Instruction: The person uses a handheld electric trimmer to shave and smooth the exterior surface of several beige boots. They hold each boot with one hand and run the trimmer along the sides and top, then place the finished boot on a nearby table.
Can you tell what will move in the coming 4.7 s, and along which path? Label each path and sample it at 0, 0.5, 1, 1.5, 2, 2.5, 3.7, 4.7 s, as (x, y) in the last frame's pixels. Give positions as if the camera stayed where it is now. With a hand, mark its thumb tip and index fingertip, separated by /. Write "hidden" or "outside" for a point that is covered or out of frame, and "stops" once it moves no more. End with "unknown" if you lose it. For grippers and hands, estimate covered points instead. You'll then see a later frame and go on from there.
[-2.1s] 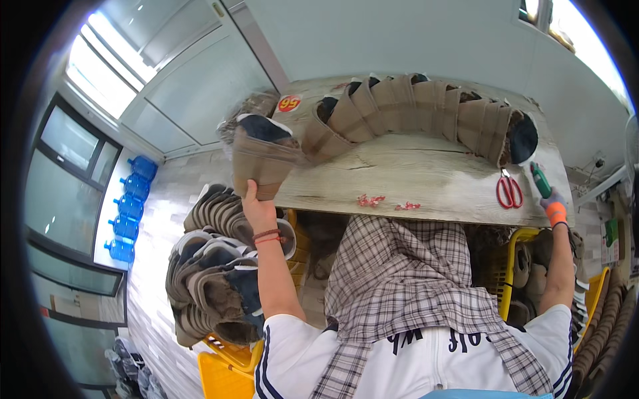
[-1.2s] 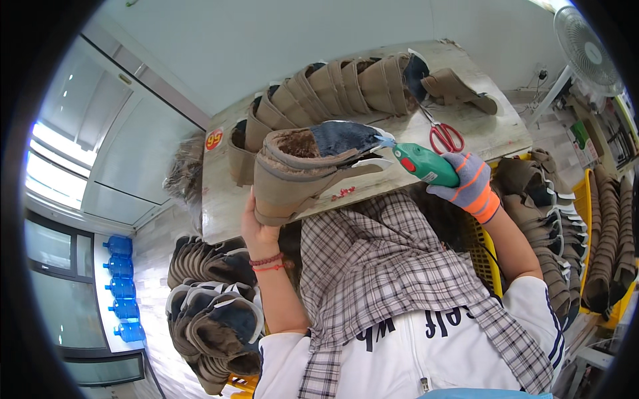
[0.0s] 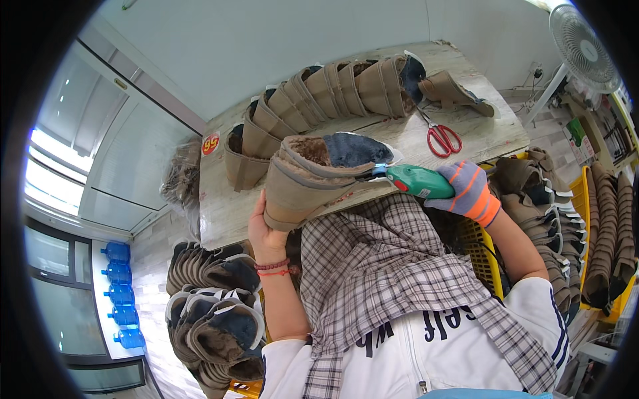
green electric trimmer: (417, 182) (411, 181) (399, 176) (382, 168) (375, 160) (385, 147) (404, 163) (394, 165)
beige fur-lined boot upper: (303, 195) (308, 191) (310, 185) (298, 184) (297, 173) (317, 173) (362, 181) (362, 181)
beige fur-lined boot upper: (332, 155) (336, 151) (326, 129) (299, 119) (282, 105) (312, 98) (253, 166) (296, 143)
left hand: (260, 194)/(271, 179) (265, 190)/(278, 176) (272, 194)/(283, 172) (299, 208)/(285, 181) (331, 207)/(326, 196) (337, 223)/(344, 211) (210, 183)/(217, 167) (247, 147)/(259, 133)
right hand: (430, 204)/(441, 176) (422, 205)/(430, 173) (409, 204)/(419, 173) (391, 198)/(399, 170) (381, 189)/(391, 168) (394, 167)/(395, 168) (407, 186)/(417, 167) (401, 193)/(416, 167)

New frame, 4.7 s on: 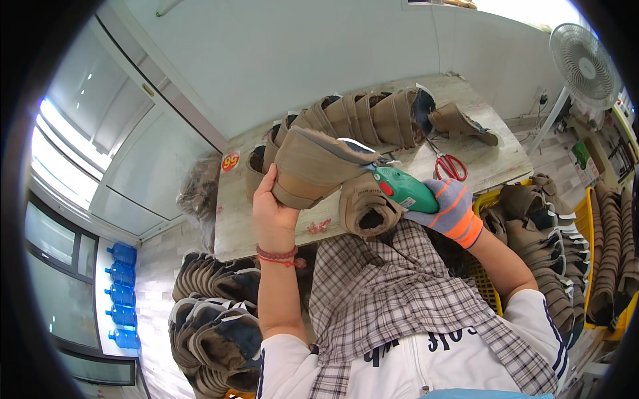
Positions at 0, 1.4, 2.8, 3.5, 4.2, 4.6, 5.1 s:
green electric trimmer: (403, 190) (448, 149) (470, 188) (439, 198) (378, 212) (392, 212) (396, 206)
beige fur-lined boot upper: (315, 167) (378, 107) (324, 190) (231, 149) stops
beige fur-lined boot upper: (256, 175) (256, 175) (256, 175) (256, 175) (241, 220) (297, 201) (317, 185)
left hand: (271, 166)/(283, 154) (381, 178)/(386, 164) (329, 243)/(329, 230) (239, 192)/(239, 195) (203, 237)/(211, 223) (254, 208)/(265, 198) (277, 189)/(290, 175)
right hand: (409, 215)/(423, 192) (445, 172)/(450, 164) (471, 203)/(472, 206) (441, 215)/(444, 208) (388, 234)/(394, 209) (404, 234)/(413, 206) (404, 232)/(414, 203)

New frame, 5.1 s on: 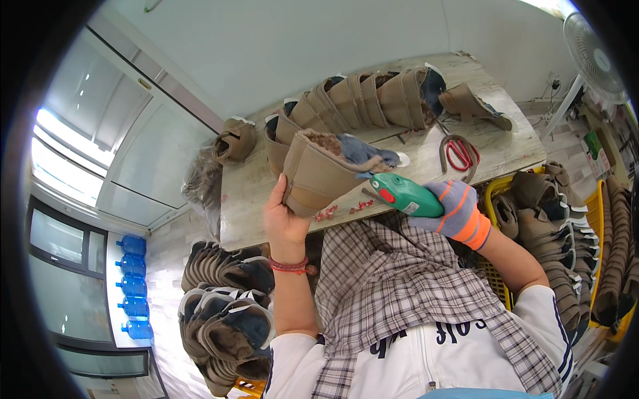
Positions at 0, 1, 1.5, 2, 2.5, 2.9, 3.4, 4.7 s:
green electric trimmer: (405, 195) (409, 158) (418, 154) (443, 172) (428, 180) (412, 186) (411, 190) (407, 190)
beige fur-lined boot upper: (321, 174) (330, 128) (357, 140) (244, 180) (241, 199) stops
beige fur-lined boot upper: (279, 145) (279, 145) (279, 145) (279, 145) (284, 151) (234, 174) (305, 177) (324, 158)
left hand: (279, 177)/(293, 163) (358, 189)/(358, 176) (368, 210)/(377, 196) (263, 226)/(256, 217) (286, 165)/(284, 168) (211, 184)/(218, 173) (259, 180)/(274, 170) (282, 182)/(292, 160)
right hand: (413, 223)/(425, 192) (412, 186)/(418, 170) (423, 176)/(424, 171) (446, 190)/(449, 187) (432, 199)/(437, 194) (418, 211)/(428, 191) (420, 214)/(432, 187) (415, 220)/(426, 188)

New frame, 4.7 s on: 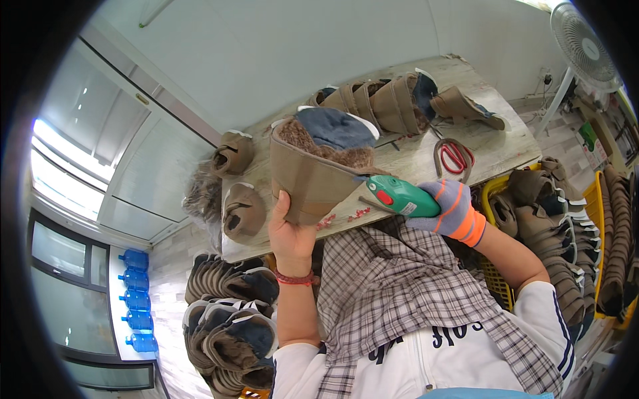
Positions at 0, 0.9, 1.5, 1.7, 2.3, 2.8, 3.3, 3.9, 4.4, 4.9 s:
green electric trimmer: (401, 197) (400, 166) (413, 154) (446, 157) (433, 173) (411, 187) (412, 194) (412, 200) (392, 187) (386, 174)
beige fur-lined boot upper: (318, 170) (327, 146) (346, 162) (287, 179) (235, 202) stops
beige fur-lined boot upper: (283, 149) (283, 149) (283, 149) (283, 149) (283, 149) (242, 181) (308, 179) (329, 178) (313, 160) (309, 149)
left hand: (279, 194)/(288, 173) (359, 205)/(361, 194) (370, 225)/(372, 210) (309, 238)/(304, 227) (286, 192)/(280, 193) (220, 192)/(224, 180) (260, 188)/(273, 176) (281, 183)/(296, 171) (290, 197)/(288, 174) (337, 203)/(335, 192)
right hand: (410, 225)/(419, 193) (406, 194)/(409, 182) (419, 175)/(419, 173) (450, 175)/(448, 172) (438, 191)/(440, 185) (414, 210)/(424, 190) (421, 217)/(430, 190) (420, 223)/(430, 194) (400, 217)/(407, 186) (393, 205)/(400, 181)

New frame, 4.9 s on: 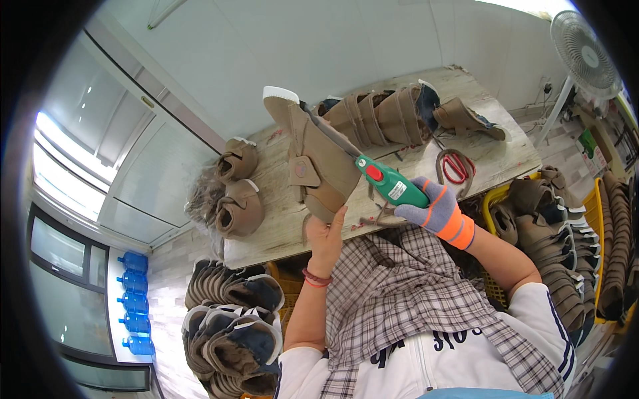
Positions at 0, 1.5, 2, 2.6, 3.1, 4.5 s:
green electric trimmer: (390, 184) (417, 182) (403, 197) (407, 208) (396, 198) (390, 165)
beige fur-lined boot upper: (318, 158) (282, 134) stops
beige fur-lined boot upper: hidden (310, 149) (264, 196) (316, 192) (322, 173) (342, 179)
left hand: (342, 211)/(341, 200) (308, 157)/(301, 151) (224, 207)/(232, 195) (275, 195)/(286, 186) (295, 192)/(295, 174) (356, 239)/(366, 227)
right hand: (397, 214)/(404, 190) (422, 201)/(427, 197) (410, 223)/(422, 198) (415, 232)/(427, 206) (403, 226)/(413, 197) (396, 182)/(398, 180)

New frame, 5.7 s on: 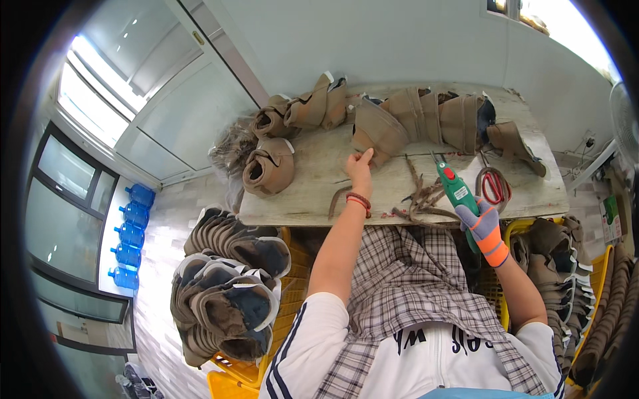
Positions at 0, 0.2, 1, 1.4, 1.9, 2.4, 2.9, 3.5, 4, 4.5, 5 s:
green electric trimmer: (457, 191) (458, 192) (445, 198) (447, 210) (443, 202) (442, 186) (456, 174) (479, 173) (460, 189) (438, 207) (443, 215)
beige fur-lined boot upper: (377, 130) (383, 131) (350, 158) (398, 161) (454, 153) (481, 136) (427, 133) (375, 69) (377, 86) stops
beige fur-lined boot upper: (401, 116) (401, 116) (401, 116) (401, 116) (401, 116) (401, 116) (401, 116) (401, 116) (390, 126) (363, 173) (387, 179)
left hand: (370, 150)/(365, 153) (380, 149)/(370, 146) (273, 161)/(284, 150) (309, 157)/(323, 148) (332, 160)/(341, 143) (372, 183)/(373, 159) (394, 209)/(401, 199) (348, 133)/(341, 118) (370, 139)/(367, 136) (298, 170)/(306, 165) (321, 172)/(327, 167)
right hand: (458, 208)/(461, 206) (459, 209)/(462, 208) (444, 224)/(460, 200) (449, 237)/(464, 211) (443, 230)/(458, 204) (441, 218)/(452, 196) (454, 199)/(457, 189) (477, 190)/(478, 192) (460, 208)/(465, 205) (442, 232)/(458, 210) (445, 240)/(462, 216)

